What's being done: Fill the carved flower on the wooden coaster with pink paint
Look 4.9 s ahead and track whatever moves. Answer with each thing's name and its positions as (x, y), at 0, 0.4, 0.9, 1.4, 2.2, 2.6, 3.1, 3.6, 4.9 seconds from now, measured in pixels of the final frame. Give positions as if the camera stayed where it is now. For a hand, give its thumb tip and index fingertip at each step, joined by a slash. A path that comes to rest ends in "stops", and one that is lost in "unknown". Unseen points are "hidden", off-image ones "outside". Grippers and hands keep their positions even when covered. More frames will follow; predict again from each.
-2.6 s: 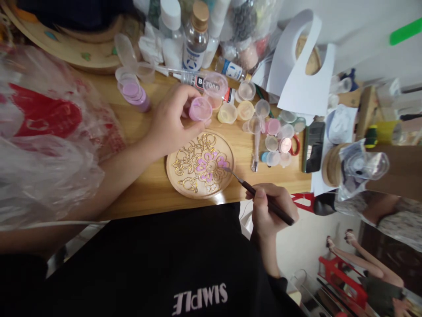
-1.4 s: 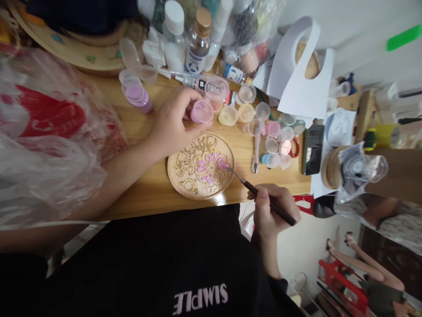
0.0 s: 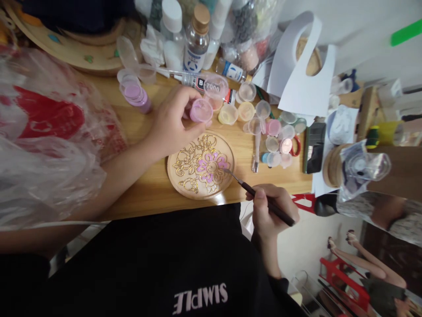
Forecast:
left hand: (209, 127)/(200, 106) (206, 124)/(200, 107) (206, 124)/(201, 106) (208, 125)/(200, 106) (203, 123)/(201, 106) stops

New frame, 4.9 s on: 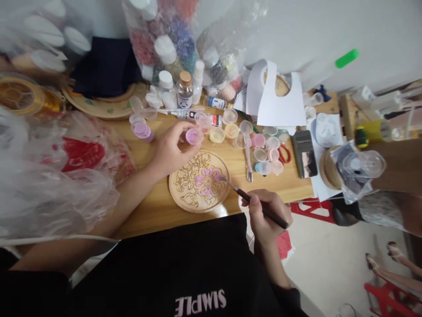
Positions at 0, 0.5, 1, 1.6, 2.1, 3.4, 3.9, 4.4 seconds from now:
black-handled palette knife: (252, 202) (228, 196) (230, 195) stops
right hand: (250, 192)/(246, 203) (228, 190)/(226, 200) stops

